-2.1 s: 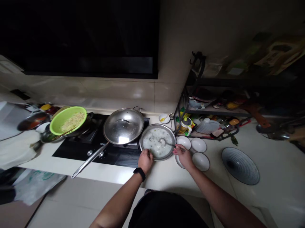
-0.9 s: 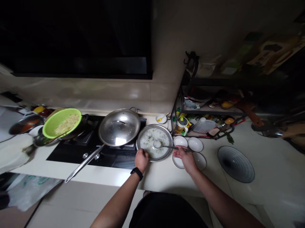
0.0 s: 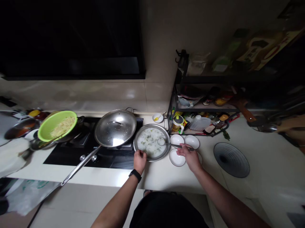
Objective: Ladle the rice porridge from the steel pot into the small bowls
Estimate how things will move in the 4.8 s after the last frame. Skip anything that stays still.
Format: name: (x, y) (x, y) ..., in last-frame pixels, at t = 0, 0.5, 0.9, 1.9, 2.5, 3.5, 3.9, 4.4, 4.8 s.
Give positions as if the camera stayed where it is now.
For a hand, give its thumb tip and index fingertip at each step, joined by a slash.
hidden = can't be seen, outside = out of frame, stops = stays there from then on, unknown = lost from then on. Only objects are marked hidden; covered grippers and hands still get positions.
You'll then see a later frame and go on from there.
steel ladle with dark handle: (172, 145) (174, 145) (190, 144) hidden (169, 146) (175, 145) (197, 146) (199, 149) (199, 149)
right hand: (181, 143)/(180, 145) (184, 143)/(182, 144) (205, 146)/(201, 147) unknown

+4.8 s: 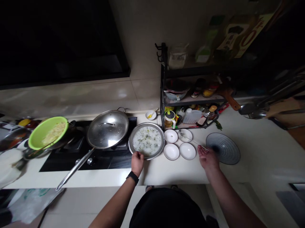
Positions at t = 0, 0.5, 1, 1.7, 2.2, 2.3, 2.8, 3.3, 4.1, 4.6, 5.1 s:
steel ladle with dark handle: (192, 141) (160, 142) (162, 142) (179, 139) (179, 142) (180, 141) (162, 142) (162, 148) (166, 143) (172, 137) (181, 140)
right hand: (204, 146)/(204, 146) (165, 148)/(164, 147) (170, 141)/(170, 142) (188, 139)/(188, 140) (194, 144)/(190, 144) (195, 145)/(191, 144) (166, 149)/(166, 147) (167, 146)/(167, 148) (172, 142)/(173, 143) (183, 138)/(183, 139) (187, 141)/(187, 142)

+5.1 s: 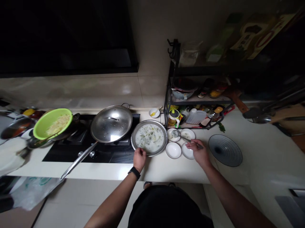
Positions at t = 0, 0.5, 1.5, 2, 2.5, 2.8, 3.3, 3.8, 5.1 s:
steel ladle with dark handle: (185, 139) (179, 140) (164, 144) (171, 140) (195, 138) (200, 139) (193, 142) (164, 140) (191, 138)
right hand: (191, 140)/(191, 141) (185, 152)/(180, 149) (171, 142)/(171, 144) (182, 140)/(181, 141) (209, 141)/(208, 142) (207, 140)/(207, 142) (197, 152)/(194, 149) (168, 146)/(166, 145) (204, 141)/(203, 142)

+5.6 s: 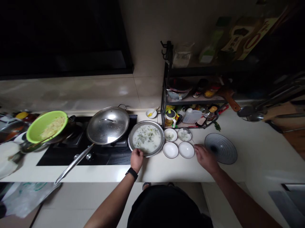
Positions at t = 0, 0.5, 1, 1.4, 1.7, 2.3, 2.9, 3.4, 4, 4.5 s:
steel ladle with dark handle: (191, 142) (167, 141) (163, 144) (166, 142) (173, 139) (178, 141) (162, 140) (160, 143) (173, 138) (178, 140)
left hand: (141, 151)/(141, 153) (140, 152)/(140, 153) (140, 152)/(140, 153) (140, 151)/(140, 153) (140, 152)/(140, 153) (140, 151)/(141, 153) (149, 157)/(149, 156) stops
right hand: (194, 150)/(193, 148) (174, 149)/(172, 147) (169, 143)/(170, 144) (174, 142)/(174, 143) (183, 140)/(183, 141) (190, 144)/(190, 145) (166, 147)/(165, 146) (166, 142)/(167, 143) (182, 140)/(182, 140) (190, 141)/(189, 143)

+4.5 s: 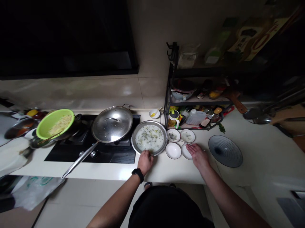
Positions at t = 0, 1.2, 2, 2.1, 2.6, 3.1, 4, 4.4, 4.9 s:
steel ladle with dark handle: (181, 141) (164, 141) (171, 138) (174, 138) (180, 141) (179, 140) (165, 146) (169, 143) (191, 140)
right hand: (194, 142)/(193, 145) (169, 140)/(169, 142) (180, 138)/(180, 140) (184, 138)/(184, 140) (193, 140)/(192, 143) (192, 141)/(189, 143) (172, 143)/(172, 146) (179, 141)/(179, 143) (202, 142)/(203, 144)

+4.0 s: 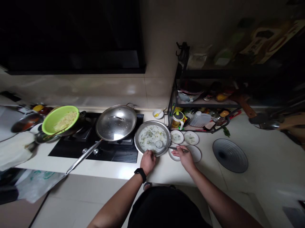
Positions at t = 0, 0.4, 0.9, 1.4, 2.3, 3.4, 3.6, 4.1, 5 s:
steel ladle with dark handle: (169, 147) (174, 144) (195, 142) (199, 145) (167, 145) (182, 139) (186, 141) (188, 143) (166, 139)
right hand: (176, 145)/(176, 148) (184, 143)/(184, 145) (208, 145)/(208, 147) (216, 150)/(213, 151) (170, 146)/(169, 146) (192, 140)/(192, 142) (196, 142)/(197, 144) (204, 146)/(199, 148) (168, 142)/(168, 142)

